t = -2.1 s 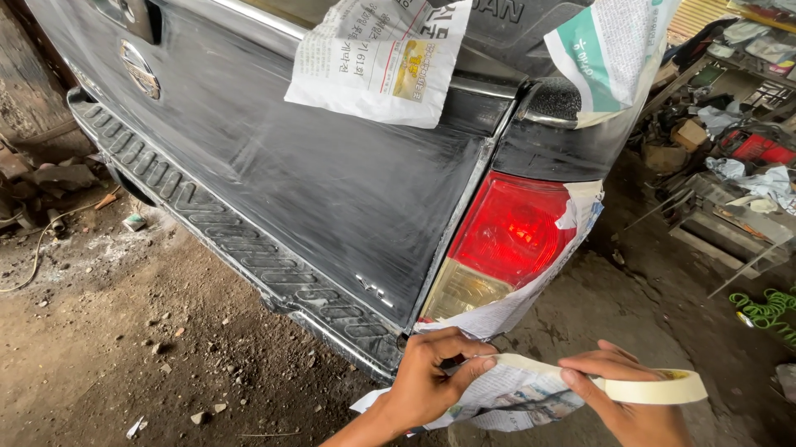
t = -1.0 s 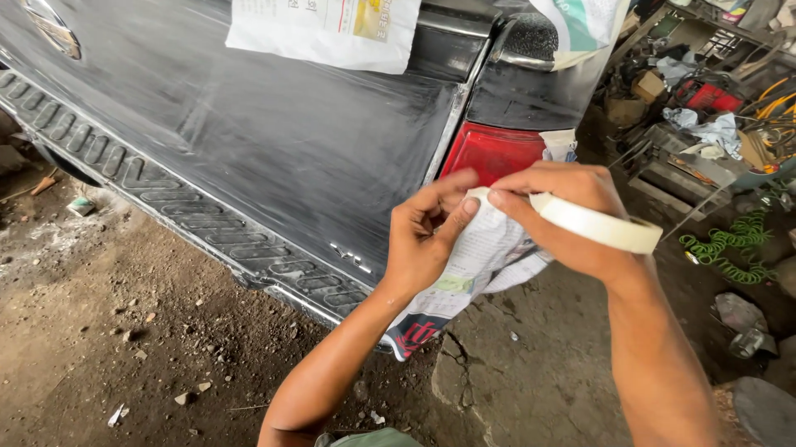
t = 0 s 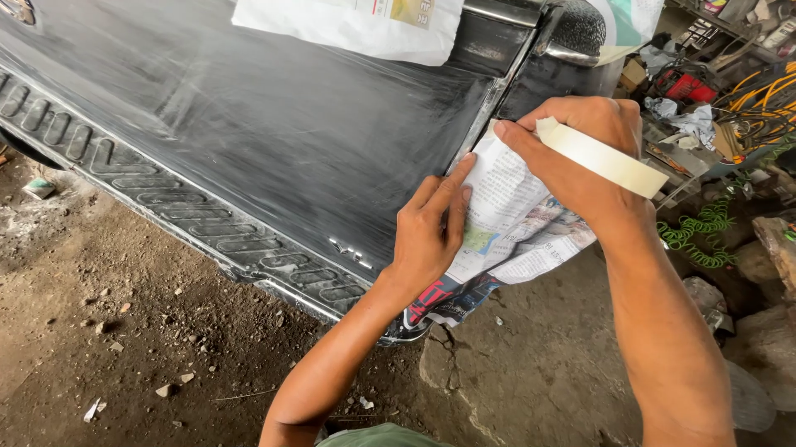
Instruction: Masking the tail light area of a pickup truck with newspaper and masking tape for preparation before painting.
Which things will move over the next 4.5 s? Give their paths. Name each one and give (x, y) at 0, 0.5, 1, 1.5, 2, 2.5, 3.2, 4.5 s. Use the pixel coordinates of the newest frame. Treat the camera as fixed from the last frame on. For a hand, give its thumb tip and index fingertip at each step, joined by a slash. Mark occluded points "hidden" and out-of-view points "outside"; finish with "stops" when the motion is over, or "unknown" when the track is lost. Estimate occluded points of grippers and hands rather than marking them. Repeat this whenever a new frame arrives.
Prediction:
roll of masking tape: (603, 159) (593, 161) (630, 165) (656, 173) (651, 149) (702, 178) (664, 155) (655, 152)
newspaper sheet with red and navy print: (500, 230) (494, 221) (512, 230) (531, 229) (543, 226) (556, 215) (547, 218) (557, 223)
left hand: (468, 194)/(471, 156) (470, 197)/(470, 157) (479, 182)/(504, 130) (486, 172)/(520, 127) (496, 169)/(535, 124) (507, 178)/(542, 131) (515, 177)/(547, 132) (534, 182)/(565, 142)
right hand: (502, 126)/(522, 123) (495, 127)/(519, 128) (526, 135)/(549, 127) (553, 143)/(561, 142) (552, 141)/(562, 138) (595, 150)/(599, 146) (569, 150)/(574, 150) (568, 151)/(578, 149)

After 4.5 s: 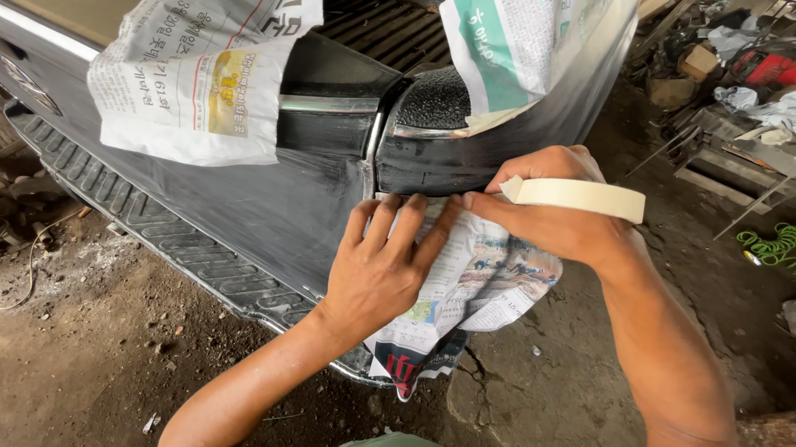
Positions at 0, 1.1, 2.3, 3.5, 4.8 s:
roll of masking tape: (578, 199) (611, 215) (593, 204) (606, 230) (594, 379)
newspaper sheet with red and navy print: (454, 288) (473, 280) (464, 290) (476, 286) (473, 289)
left hand: (422, 244)/(449, 199) (447, 261)/(470, 204) (444, 257)/(461, 213) (474, 265)/(493, 211) (505, 249)/(492, 199)
right hand: (471, 202)/(492, 195) (514, 194)/(517, 191) (491, 201)/(498, 196) (513, 199)/(516, 195) (544, 350)/(545, 339)

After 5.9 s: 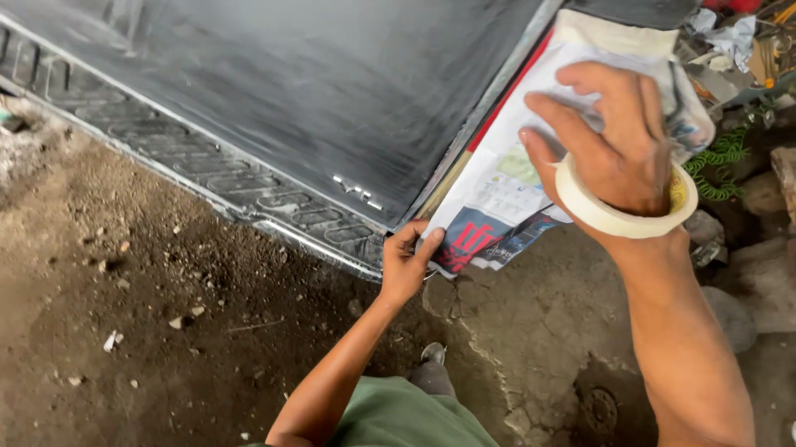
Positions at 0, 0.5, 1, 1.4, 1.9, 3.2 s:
roll of masking tape: (626, 199) (560, 196) (543, 198) (541, 191) (534, 195) (413, 343)
newspaper sheet with red and navy print: (541, 155) (530, 147) (519, 145) (515, 139) (494, 170) (464, 166)
left hand: (439, 231)/(442, 228) (420, 223)/(417, 219) (412, 223)/(412, 219) (409, 222)/(409, 217) (404, 217)/(404, 218) outside
right hand: (531, 135)/(534, 106) (486, 166)/(516, 105) (477, 163)/(506, 77) (469, 157)/(504, 69) (465, 171)/(503, 102) (403, 389)/(390, 371)

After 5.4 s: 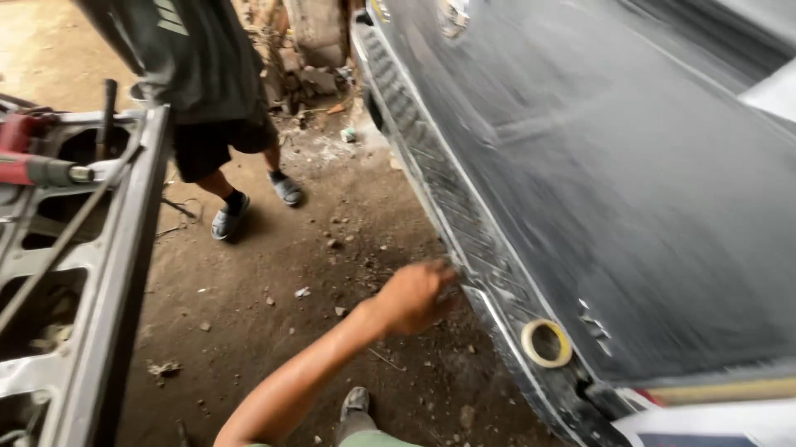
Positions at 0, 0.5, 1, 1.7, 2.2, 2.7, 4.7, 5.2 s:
roll of masking tape: (546, 343) (546, 343) (546, 343) (546, 343) (496, 376) outside outside outside

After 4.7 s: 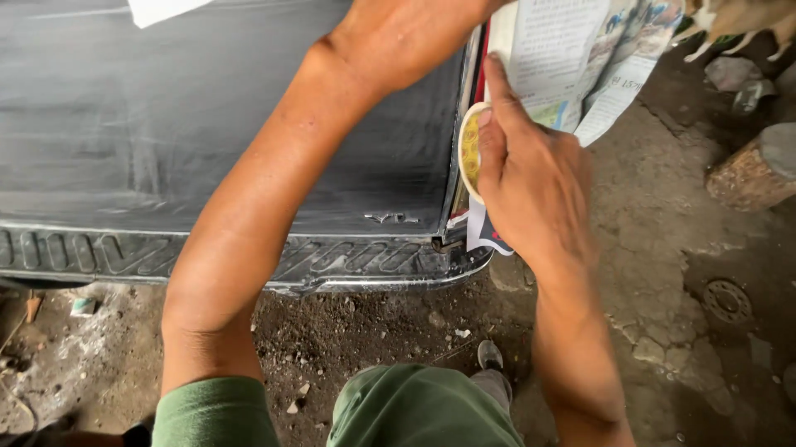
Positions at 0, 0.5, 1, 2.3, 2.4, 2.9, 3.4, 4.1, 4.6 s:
roll of masking tape: (476, 153) (456, 155) (451, 152) (439, 218) (442, 211) (436, 194) (444, 189) (446, 223) (433, 229)
newspaper sheet with red and navy print: (566, 87) (566, 87) (566, 87) (532, 104) (531, 105) (528, 99) (530, 103) (530, 119) (525, 116)
right hand: (491, 118)/(502, 64) (464, 117)/(477, 57) (459, 116)/(471, 50) (464, 194)/(473, 146) (467, 193)/(476, 149) (452, 176)/(455, 133) (456, 180)/(463, 139) (468, 206)/(464, 175) (454, 206)/(453, 172)

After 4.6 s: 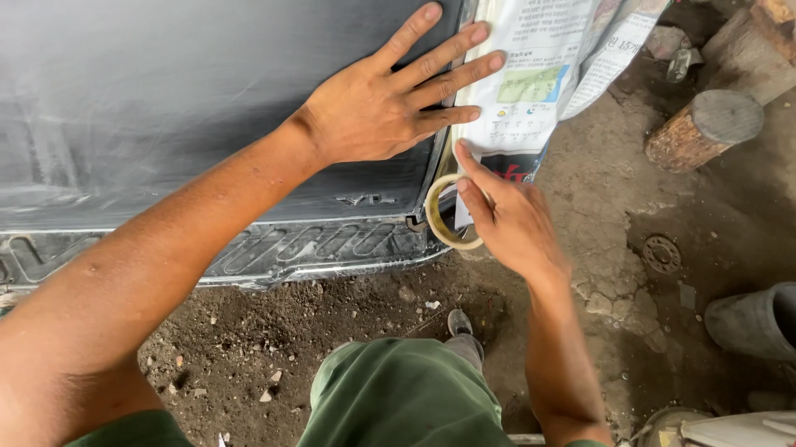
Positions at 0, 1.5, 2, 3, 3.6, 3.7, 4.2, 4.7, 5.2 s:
roll of masking tape: (456, 211) (463, 232) (473, 255) (489, 264) (494, 271) (495, 276) (454, 254) (454, 243) (456, 240)
newspaper sheet with red and navy print: (537, 78) (536, 84) (529, 101) (526, 108) (520, 115) (523, 116) (515, 110) (520, 112) (525, 114)
left hand: (433, 134)/(468, 109) (423, 156)/(468, 130) (428, 210)/(434, 191) (488, 231)/(456, 192) (483, 224)/(433, 180) (482, 223)/(447, 185) (441, 206)/(443, 196) (439, 202)/(433, 193) (440, 202)/(430, 197)
right hand: (461, 182)/(457, 144) (473, 226)/(475, 193) (471, 228)/(460, 200) (481, 237)/(463, 206) (479, 243)/(460, 214) (481, 247)/(460, 218) (451, 237)/(441, 201) (446, 225)/(438, 188) (451, 218)/(442, 183)

